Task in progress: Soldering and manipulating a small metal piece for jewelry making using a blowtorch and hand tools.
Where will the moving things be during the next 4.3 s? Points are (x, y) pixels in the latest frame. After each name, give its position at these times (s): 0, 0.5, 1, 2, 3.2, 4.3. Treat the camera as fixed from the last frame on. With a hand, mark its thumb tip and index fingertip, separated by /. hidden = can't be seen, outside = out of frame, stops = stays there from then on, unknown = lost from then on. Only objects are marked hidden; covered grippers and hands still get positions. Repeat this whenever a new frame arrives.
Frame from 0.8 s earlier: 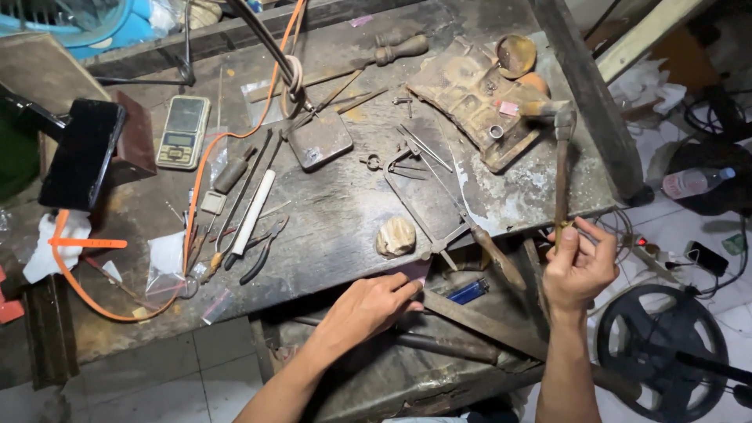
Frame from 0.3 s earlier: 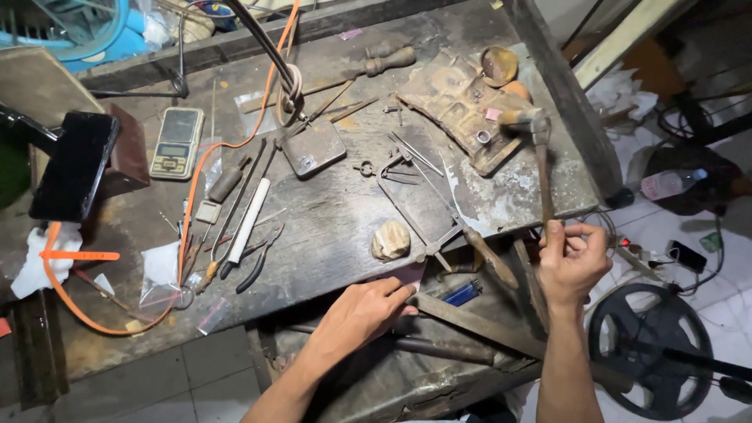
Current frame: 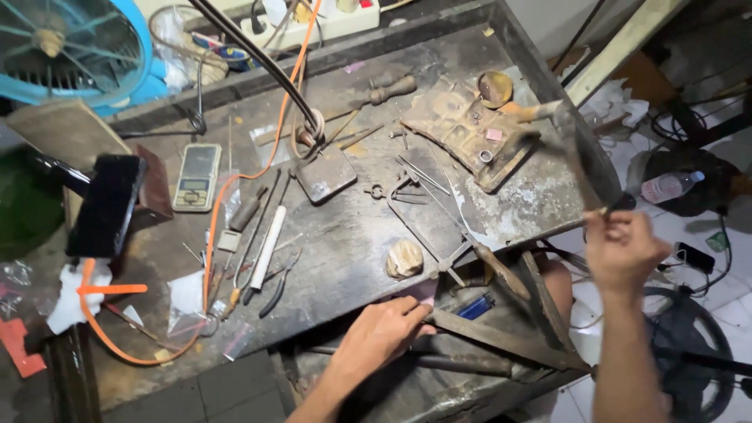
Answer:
brass blowtorch with black hose: (583, 174) (571, 85) (551, 84) (554, 95) stops
metal tweezers: (424, 175) (424, 175) (424, 175) (415, 171) (541, 163) (514, 150)
left hand: (437, 331)/(424, 311) (443, 337)/(423, 321) (443, 336)/(426, 325) (469, 417)/(508, 382) (443, 387)/(463, 350) (436, 375)/(450, 342)
right hand: (590, 204)/(608, 215) (588, 126)/(593, 123) (578, 125)/(577, 116) (465, 190)/(441, 185) (533, 176)/(536, 168) (518, 159)/(512, 161)

